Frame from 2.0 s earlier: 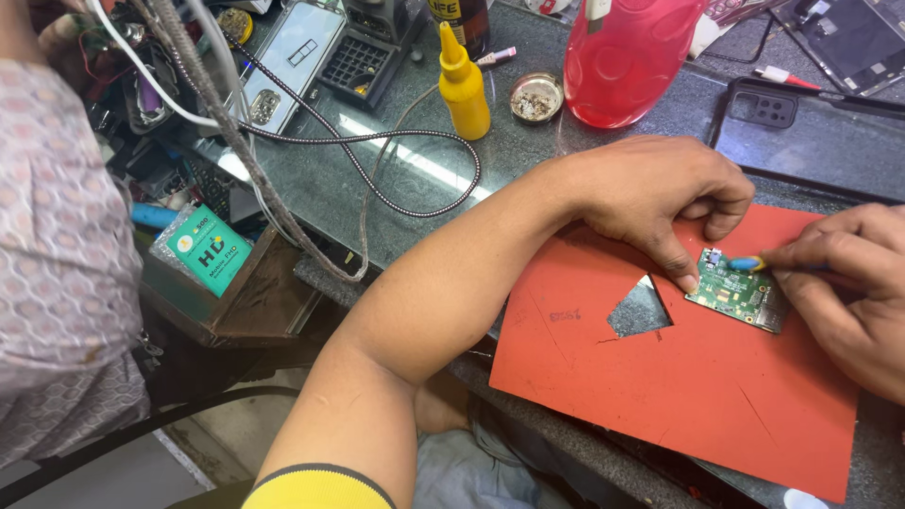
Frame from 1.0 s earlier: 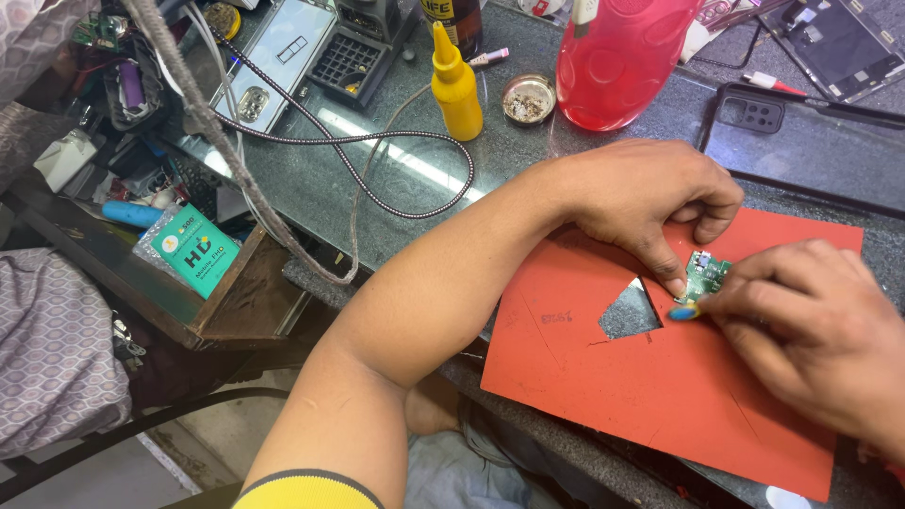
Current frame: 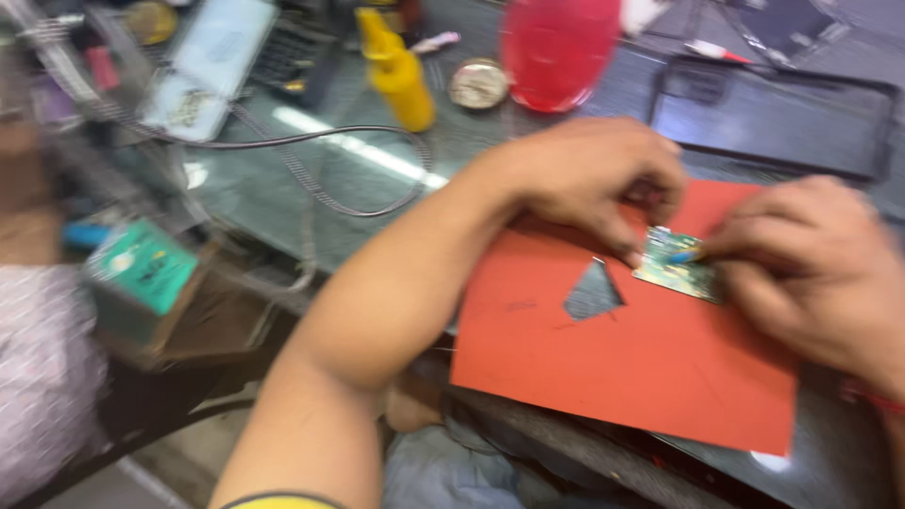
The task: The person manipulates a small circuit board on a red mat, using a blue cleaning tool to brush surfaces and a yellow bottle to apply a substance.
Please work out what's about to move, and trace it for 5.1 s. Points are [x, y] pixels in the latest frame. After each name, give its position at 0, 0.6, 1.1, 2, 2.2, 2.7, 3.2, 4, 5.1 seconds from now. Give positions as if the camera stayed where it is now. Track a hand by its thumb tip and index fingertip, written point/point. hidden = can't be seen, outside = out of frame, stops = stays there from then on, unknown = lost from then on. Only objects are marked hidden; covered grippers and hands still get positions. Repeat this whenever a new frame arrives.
blue and green toothbrush: [696, 256] [663, 241] [660, 261] [659, 269] [668, 277] [676, 275] [709, 272] [727, 281] [673, 272]
left hand: [628, 266]/[652, 215] [615, 266]/[646, 222] [612, 283]/[645, 224] [623, 288]/[652, 221] stops
right hand: [718, 273]/[706, 262] [695, 259]/[685, 249] [691, 266]/[685, 259] [721, 276]/[701, 264] [725, 281]/[709, 270] [733, 279]/[714, 272] [745, 287]/[728, 278] [767, 290]/[744, 279] [710, 282]/[697, 269]

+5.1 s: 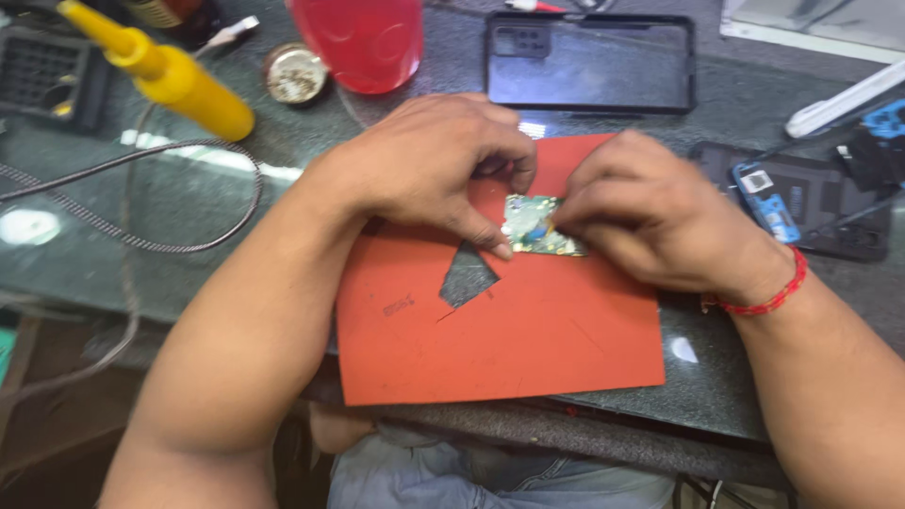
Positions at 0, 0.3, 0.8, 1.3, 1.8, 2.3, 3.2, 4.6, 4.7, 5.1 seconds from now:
small green circuit board: [542, 228] [535, 228] [499, 212] [511, 205] [515, 212] [504, 235] [503, 238] [511, 285] [511, 269] [503, 269]
blue and green toothbrush: [544, 229] [579, 143] [601, 209] [596, 195] [607, 196] [586, 205] [586, 205] [579, 249] [583, 238] [586, 233]
left hand: [496, 259]/[504, 186] [501, 268]/[496, 187] [481, 269]/[453, 198] [486, 262]/[465, 185] [490, 271]/[470, 190] [475, 277]/[461, 220] [482, 288]/[455, 228] [455, 291]/[461, 238] [455, 287]/[452, 233] [508, 355]/[457, 221]
right hand: [580, 231]/[564, 221] [590, 156]/[581, 140] [562, 225]/[541, 165] [555, 228]/[542, 174] [563, 237]/[547, 179] [550, 255]/[558, 223] [554, 253]/[547, 211] [555, 292]/[497, 224] [554, 285]/[504, 208] [549, 288]/[522, 204]

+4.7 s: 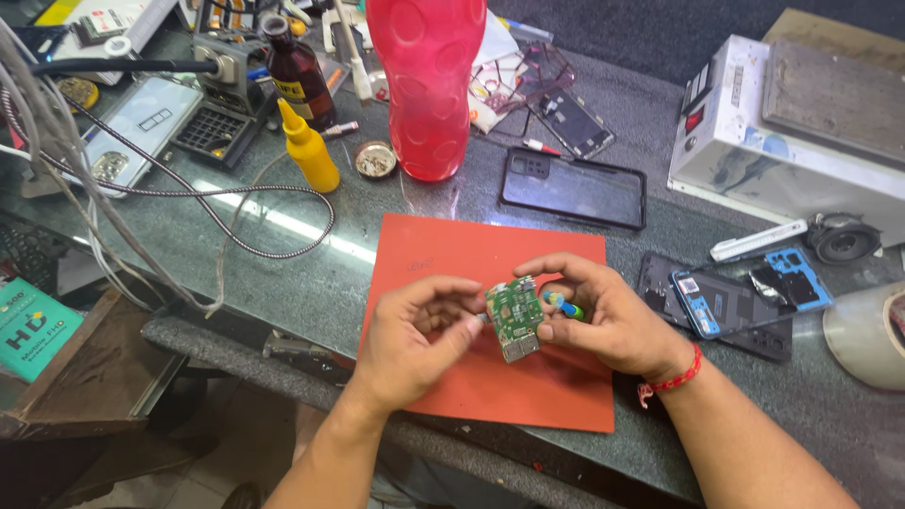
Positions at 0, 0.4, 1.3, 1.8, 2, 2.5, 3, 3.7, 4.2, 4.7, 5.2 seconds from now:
small green circuit board: [515, 320] [512, 319] [512, 315] [509, 310] [508, 312] [506, 316] [508, 318] [511, 304] [523, 286] [518, 293] [517, 315]
blue and green toothbrush: [564, 305] [567, 307] [569, 271] [562, 289] [559, 297] [560, 295] [560, 298] [580, 293] [580, 277] [581, 269] [579, 277]
left hand: [475, 325]/[479, 289] [506, 373]/[487, 274] [494, 353]/[493, 302] [478, 330]/[477, 302] [474, 326]/[474, 299] [475, 327]/[474, 300] [476, 330]/[475, 303] [537, 260]/[546, 251] [543, 232]/[542, 225] [542, 237]/[537, 229] [515, 270]/[533, 254]
right hand: [542, 333]/[515, 280] [538, 342]/[526, 283] [553, 297]/[539, 291] [548, 315]/[526, 269] [546, 320]/[527, 274] [547, 323]/[522, 278] [549, 330]/[530, 284] [559, 315]/[553, 303] [555, 296]/[552, 267] [544, 323]/[551, 242] [551, 335]/[547, 256]

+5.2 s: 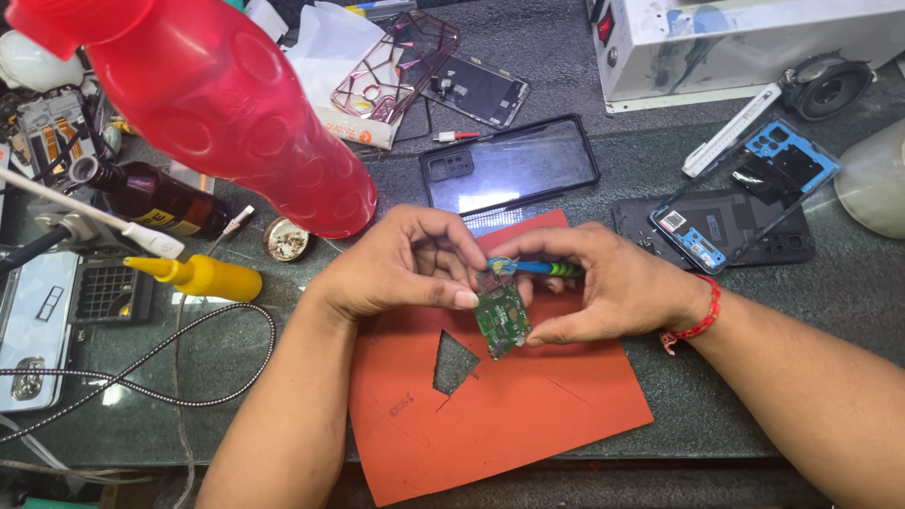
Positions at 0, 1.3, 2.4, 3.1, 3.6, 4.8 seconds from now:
blue and green toothbrush: [537, 267] [534, 270] hidden [578, 245] [554, 301] [521, 321]
left hand: [464, 302]/[477, 269] [470, 315]/[471, 283] [458, 356]/[465, 324] [458, 269]/[468, 257] [467, 281]/[482, 264] [477, 293]/[483, 257]
right hand: [535, 343]/[494, 259] [550, 337]/[500, 263] [560, 336]/[563, 314] [559, 270]/[577, 261] [574, 293]/[571, 291] [539, 301]/[534, 308]

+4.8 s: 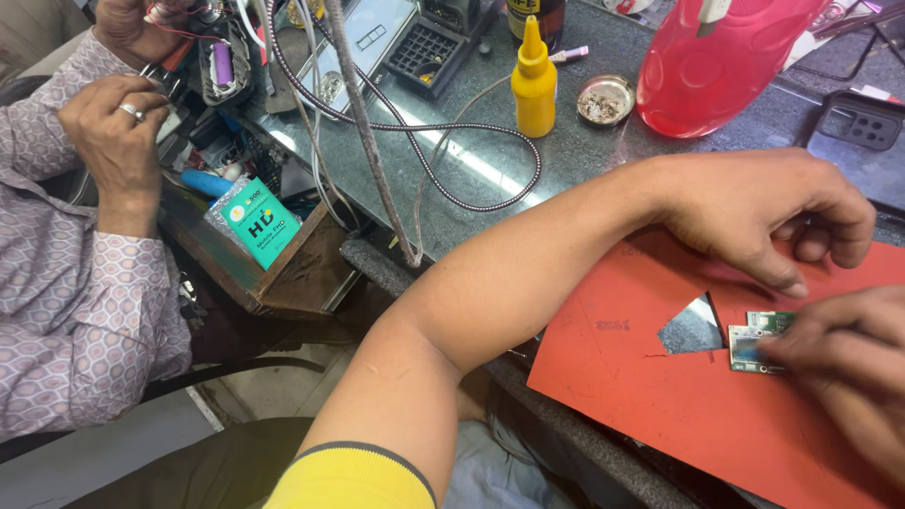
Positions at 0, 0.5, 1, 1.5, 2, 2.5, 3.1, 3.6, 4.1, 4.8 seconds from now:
blue and green toothbrush: [764, 348] [785, 338] [800, 327] [802, 322] [800, 330] [808, 329] [760, 347] [904, 303] outside outside
yellow squeeze bottle: [533, 86] [533, 86] [533, 86] [533, 86] [533, 86] [533, 86] [533, 86] [533, 86] [587, 134] [672, 301]
left hand: [790, 293]/[838, 264] [754, 313]/[847, 271] [753, 312]/[846, 273] [725, 307]/[813, 265] [723, 305]/[813, 260] [727, 301]/[819, 261] [732, 302]/[827, 260] [768, 180]/[758, 150] [610, 165]/[612, 103] [673, 311]/[715, 287]
right hand: [808, 345]/[797, 348] [819, 357]/[801, 341] [817, 351]/[797, 336] [832, 347]/[810, 335] [833, 359]/[802, 351] [839, 358]/[807, 346] [809, 368]/[786, 351] [894, 314]/[904, 293] outside [900, 333]/outside

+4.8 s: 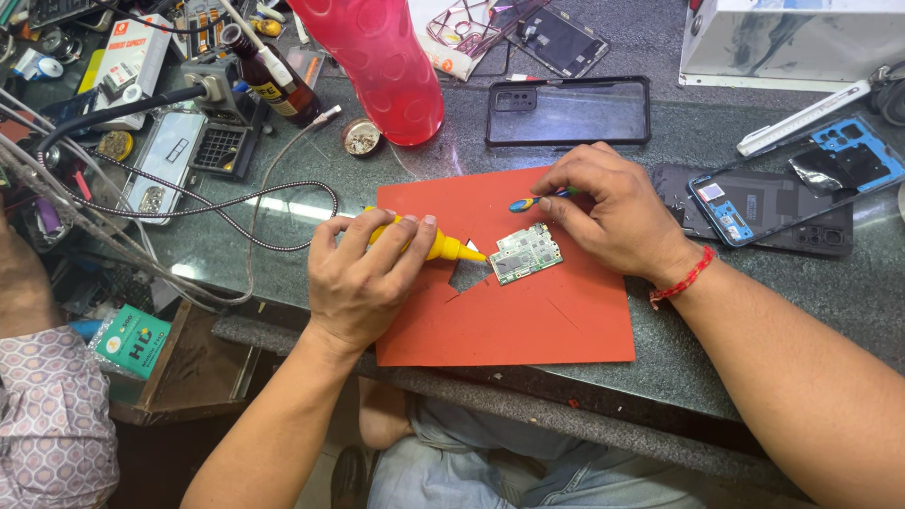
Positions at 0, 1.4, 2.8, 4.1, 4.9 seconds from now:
blue and green toothbrush: [549, 197] [550, 192] [519, 222] [518, 232] [521, 241]
yellow squeeze bottle: [420, 240] [337, 144] [353, 185] stops
left hand: [418, 245]/[428, 219] [362, 156]/[325, 127] [509, 199]/[512, 193] [508, 214]/[525, 188] [507, 209]/[513, 201]
right hand: [546, 206]/[541, 193] [551, 202]/[545, 191] [552, 235]/[518, 230] [536, 236]/[514, 233] [536, 237]/[518, 232]

